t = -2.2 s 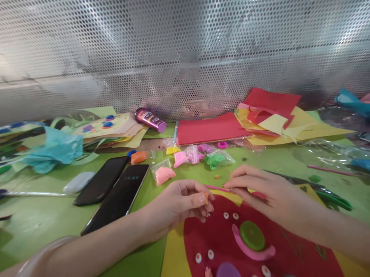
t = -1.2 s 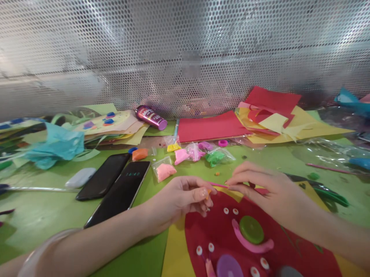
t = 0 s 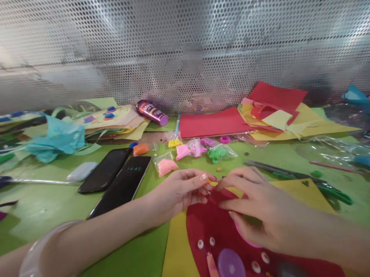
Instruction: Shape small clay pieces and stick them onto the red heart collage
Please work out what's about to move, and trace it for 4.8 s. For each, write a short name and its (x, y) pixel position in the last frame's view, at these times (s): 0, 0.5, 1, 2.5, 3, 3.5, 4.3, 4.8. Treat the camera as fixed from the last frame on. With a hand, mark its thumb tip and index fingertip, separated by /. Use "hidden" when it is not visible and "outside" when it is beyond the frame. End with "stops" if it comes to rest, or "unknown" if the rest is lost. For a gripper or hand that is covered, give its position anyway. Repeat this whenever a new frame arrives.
pink plastic sculpting tool: (239, 186) (235, 185) (231, 183) (228, 170) (238, 169) (240, 167) (228, 172) (229, 173)
small orange clay piece: (207, 179) (207, 179) (206, 176) (204, 173) (201, 170) (201, 171) stops
left hand: (209, 174)/(212, 179) (204, 170)/(214, 176) (203, 169)/(211, 172) (203, 167)/(204, 168) (197, 170)/(197, 163) (197, 173)/(199, 169) (200, 172)/(202, 168) (200, 174)/(203, 169)
right hand: (233, 209)/(223, 217) (231, 209)/(221, 214) (224, 192)/(224, 199) (227, 170)/(224, 174) (238, 167)/(227, 166) (230, 174)/(227, 183) (224, 173)/(221, 187) (223, 176)/(220, 187)

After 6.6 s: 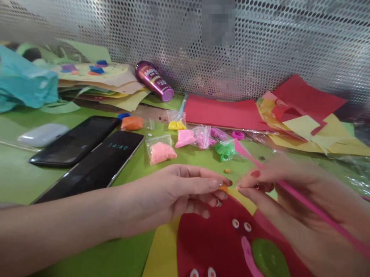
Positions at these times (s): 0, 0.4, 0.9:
pink plastic sculpting tool: (298, 195) (282, 204) (278, 205)
tiny pink clay sliver: (238, 188) (224, 192) (221, 192)
right hand: (249, 185)/(251, 182) (241, 194)/(242, 191) (238, 194)/(236, 188)

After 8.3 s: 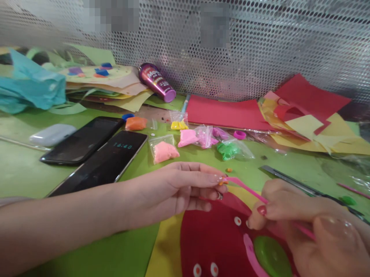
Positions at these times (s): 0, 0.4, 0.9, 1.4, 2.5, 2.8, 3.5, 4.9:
pink plastic sculpting tool: hidden (270, 196) (274, 186) (272, 186) (273, 187) (272, 187) (274, 187) (267, 185)
left hand: (224, 178)/(225, 181) (223, 175)/(223, 180) (218, 174)/(216, 179) (216, 172)/(217, 178) (217, 175)/(217, 177) stops

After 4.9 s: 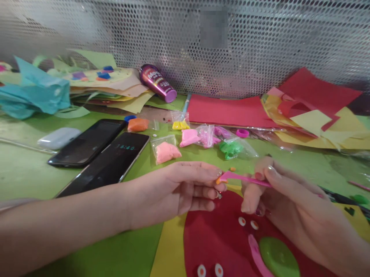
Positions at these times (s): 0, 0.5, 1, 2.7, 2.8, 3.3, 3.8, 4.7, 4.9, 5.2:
pink plastic sculpting tool: (272, 185) (274, 184) (276, 187) hidden hidden hidden hidden (256, 166) stops
small orange clay piece: (219, 181) (219, 180) (218, 179) (222, 192) (222, 192) (224, 190) (229, 188) (231, 197) (232, 202) (225, 206)
left hand: (218, 175)/(217, 178) (218, 174)/(218, 178) (218, 173)/(218, 178) (212, 164)/(218, 170) (212, 162)/(218, 168) (219, 170)/(222, 174) (236, 195)/(231, 183) (235, 199)/(232, 178) (235, 203)/(232, 178) (213, 161)/(209, 153)
right hand: (260, 168)/(266, 184) (263, 169)/(269, 186) (263, 172)/(268, 186) (264, 183)/(247, 176) (238, 193)/(229, 193) (233, 189)/(226, 191) (239, 191)/(234, 188) (240, 195)/(234, 197) (243, 201)/(233, 201) (231, 201)/(226, 205)

